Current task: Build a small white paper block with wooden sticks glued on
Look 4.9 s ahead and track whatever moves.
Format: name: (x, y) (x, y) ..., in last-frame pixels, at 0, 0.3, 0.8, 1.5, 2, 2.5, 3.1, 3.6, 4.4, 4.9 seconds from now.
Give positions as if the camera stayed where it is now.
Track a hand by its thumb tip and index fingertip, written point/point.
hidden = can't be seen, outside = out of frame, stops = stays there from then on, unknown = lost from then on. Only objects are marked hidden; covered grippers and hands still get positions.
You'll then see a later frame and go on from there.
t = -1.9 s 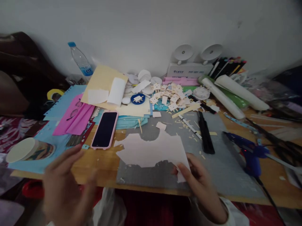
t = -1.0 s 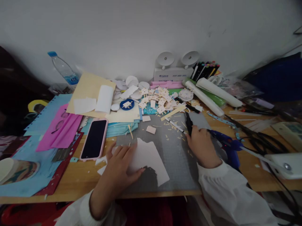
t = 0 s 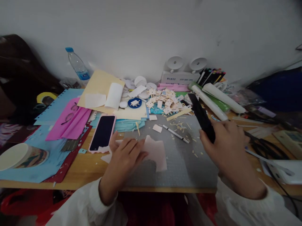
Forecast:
large ragged white paper sheet: (147, 151) (149, 162) (148, 158) (148, 157) (148, 157) (148, 157) (148, 156) (151, 151) (97, 112) (101, 114)
black utility knife: (202, 119) (214, 127) (193, 163) (175, 169) (174, 171) (177, 175) (204, 138) (197, 130) stops
small white paper scrap: hidden hidden hidden hidden hidden hidden (160, 152) (174, 163) (241, 192) hidden
left hand: (146, 151)/(146, 141) (158, 161)/(151, 152) (161, 180)/(156, 151) (161, 181)/(156, 151) (160, 179)/(155, 151) (160, 179)/(155, 150) (161, 177)/(157, 151) (166, 191)/(167, 161) (115, 123)/(110, 111) (134, 122)/(131, 114)
right hand: (202, 129)/(207, 121) (200, 136)/(209, 137) (193, 173)/(190, 157) (184, 182)/(173, 161) (187, 185)/(172, 162) (195, 194)/(175, 166) (203, 144)/(201, 128) (181, 169)/(178, 159) (232, 194)/(221, 185) unknown

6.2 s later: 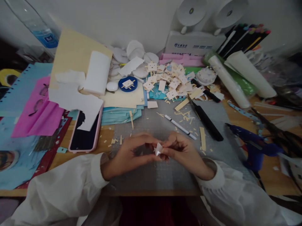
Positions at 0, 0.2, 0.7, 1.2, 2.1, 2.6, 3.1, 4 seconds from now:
small white paper scrap: (159, 148) (158, 151) (153, 141) (151, 137) (157, 146) (155, 142) (149, 138) (152, 144)
blue hot glue gun: (253, 144) (253, 144) (253, 144) (254, 145) (269, 137) (254, 131) (232, 122) (203, 142)
left hand: (162, 159)/(162, 146) (161, 162)/(160, 151) (156, 151)/(156, 143) (152, 140)/(155, 139) (159, 152)/(163, 145) (156, 148)/(158, 139) (151, 146)/(150, 135) (152, 153)/(150, 140)
right hand: (161, 151)/(167, 149) (161, 154)/(165, 154) (228, 182)/(217, 175) (236, 148)/(248, 146) (239, 144)/(263, 137) unknown

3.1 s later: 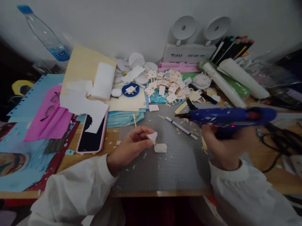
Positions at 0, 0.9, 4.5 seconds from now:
small white paper scrap: (152, 137) (155, 141) (163, 146)
blue hot glue gun: (226, 118) (203, 138) (260, 138)
left hand: (155, 142)/(154, 133) (156, 150)/(153, 138) (161, 148)/(162, 145)
right hand: (204, 124)/(216, 128) (185, 138)/(192, 134) (240, 145)/(270, 136)

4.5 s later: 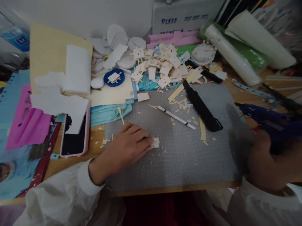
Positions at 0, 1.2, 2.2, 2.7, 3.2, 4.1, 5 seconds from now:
black utility knife: (203, 109) (203, 109) (203, 109) (203, 109) (203, 109) (203, 109) (222, 123)
small white paper block: (155, 143) (150, 146) (144, 149) (146, 151) (128, 124) (148, 138) (148, 138)
blue hot glue gun: (274, 123) (254, 122) stops
left hand: (151, 146)/(153, 141) (147, 151)/(147, 144) (145, 157)/(142, 151) (144, 154)/(145, 152) (126, 127)/(128, 124) outside (72, 183)/(86, 180)

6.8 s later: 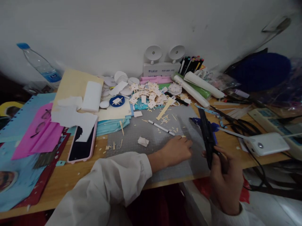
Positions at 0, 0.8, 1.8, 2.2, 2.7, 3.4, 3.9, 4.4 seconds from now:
black utility knife: (207, 137) (206, 135) (178, 140) stops
flat pale wooden strip: (184, 138) hidden (107, 166) (114, 167) (147, 154) (169, 151) (154, 155) (149, 156)
left hand: (189, 153)/(185, 152) (185, 149)/(187, 149) (117, 173)/(116, 163) (119, 176)/(114, 171) unknown
right hand: (213, 156)/(214, 148) (212, 156)/(214, 146) (148, 167)/(144, 156) (144, 168)/(139, 170) (166, 156)/(162, 162) (180, 157)/(180, 162) (168, 159)/(168, 167) (164, 158)/(167, 168)

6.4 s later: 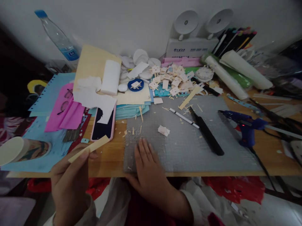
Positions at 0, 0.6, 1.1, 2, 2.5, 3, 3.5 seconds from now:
black utility knife: (209, 134) (209, 134) (209, 134) (209, 134) (209, 134) (209, 134) (210, 128)
flat pale wooden strip: hidden (93, 148) (152, 156) (177, 147) (174, 150) (174, 152) (175, 155)
right hand: (130, 174)/(136, 147) (130, 171)/(130, 146) (163, 155)/(162, 157) (184, 150)/(188, 163) (177, 155)/(181, 166) (192, 147)/(196, 153) (211, 132)/(211, 124)

